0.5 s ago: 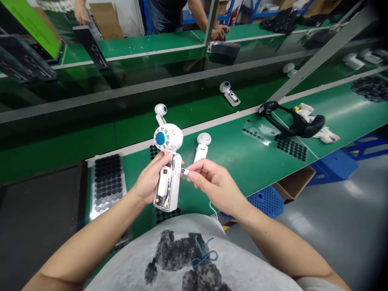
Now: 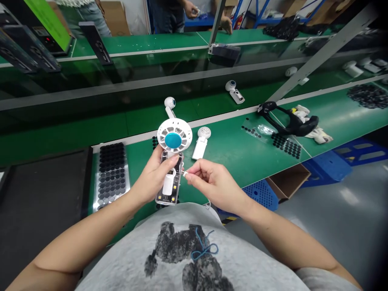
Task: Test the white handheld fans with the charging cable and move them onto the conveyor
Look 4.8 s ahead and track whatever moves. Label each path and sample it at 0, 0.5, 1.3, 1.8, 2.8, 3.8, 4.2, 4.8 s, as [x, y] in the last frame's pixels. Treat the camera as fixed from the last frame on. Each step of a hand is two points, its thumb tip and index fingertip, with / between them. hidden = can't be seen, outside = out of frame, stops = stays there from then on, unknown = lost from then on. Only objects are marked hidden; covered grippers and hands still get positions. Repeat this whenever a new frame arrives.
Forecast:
white handheld fan: [172, 162] [170, 176] [153, 154] [153, 152] [154, 175] [154, 177] [154, 180] [146, 186]
white charging cable: [207, 200] [205, 207] [174, 171] [173, 170] [188, 167] [182, 172] stops
round black sticker: hidden hidden hidden hidden [166, 180] [162, 185] [163, 187] [159, 188]
left hand: [178, 157]/[178, 148] [179, 166]/[177, 156] [158, 147]/[156, 148] [158, 148]/[156, 148] [151, 153]/[163, 152] [145, 155]/[160, 151] [146, 155]/[158, 157] [146, 157]/[160, 155]
right hand: [186, 176]/[188, 180] [181, 184]/[184, 187] [171, 172]/[170, 172] [170, 172]/[170, 171] [170, 173]/[174, 179] [165, 177]/[171, 185] [166, 178]/[169, 183] [161, 181]/[174, 182]

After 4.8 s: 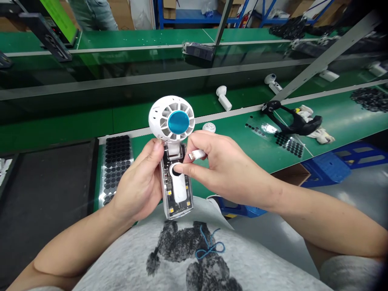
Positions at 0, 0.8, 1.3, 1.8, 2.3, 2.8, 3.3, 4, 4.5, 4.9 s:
white handheld fan: [174, 158] [169, 120] [172, 86] [173, 100] stops
white handheld fan: [209, 129] [209, 129] [209, 129] [199, 131] [178, 137] [189, 156] [141, 138] [158, 147] [165, 141] [187, 143]
white charging cable: [197, 154] [215, 179] [234, 167] [232, 160] [215, 182] [217, 196] [224, 183] [176, 160] [208, 166] [223, 171]
round black sticker: [176, 170] [168, 136] hidden hidden hidden hidden hidden hidden hidden hidden
round black sticker: hidden hidden hidden hidden hidden hidden hidden hidden [190, 144] [193, 153]
left hand: [162, 141]/[176, 139] [163, 123]/[172, 125] [177, 101]/[170, 98] [198, 130]/[202, 133] [181, 128]/[186, 133] [198, 148]/[194, 148] [147, 131]/[150, 135] [163, 142]/[162, 143] [163, 134]/[169, 139] [169, 121]/[195, 131]
right hand: [177, 164]/[190, 165] [189, 152]/[186, 135] [232, 143]/[226, 145] [225, 136]/[222, 139] [193, 153]/[194, 156] [196, 170]/[200, 174] [201, 161]/[208, 164] [174, 161]/[174, 163] [191, 140]/[193, 146] [196, 145]/[200, 153]

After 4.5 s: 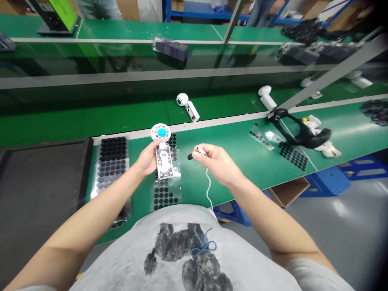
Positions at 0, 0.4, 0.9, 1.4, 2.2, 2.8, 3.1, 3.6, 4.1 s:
white handheld fan: [163, 151] [182, 175] [176, 183] [173, 183] [170, 182] [168, 184] [167, 184] [164, 183] [160, 178]
white charging cable: [209, 184] [231, 221] [210, 192] [199, 187] [192, 187] [190, 188] [189, 187] [188, 197] [201, 213]
round black sticker: [190, 157] [194, 189] [180, 205] [176, 200] [171, 199] [168, 198] [167, 196] [163, 200] [161, 181]
left hand: [162, 141]/[168, 146] [168, 139]/[197, 152] [156, 144]/[193, 154] [153, 146]/[186, 143] [151, 144]/[183, 146] [152, 145]/[180, 147] [152, 143]/[181, 146] [147, 143]/[179, 147] [144, 138]/[174, 154]
right hand: [192, 153]/[194, 159] [198, 180]/[203, 191] [189, 195]/[187, 205] [181, 191]/[180, 200] [178, 189]/[173, 196] [177, 189]/[172, 197] [177, 187]/[169, 193] [181, 189]/[170, 201] [192, 198]/[169, 185]

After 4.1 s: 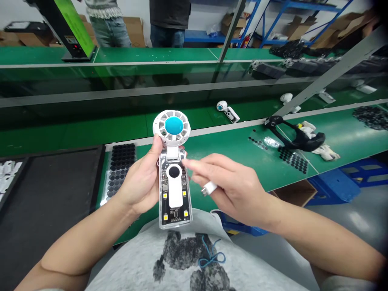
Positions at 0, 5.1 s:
white handheld fan: [173, 168] [218, 110]

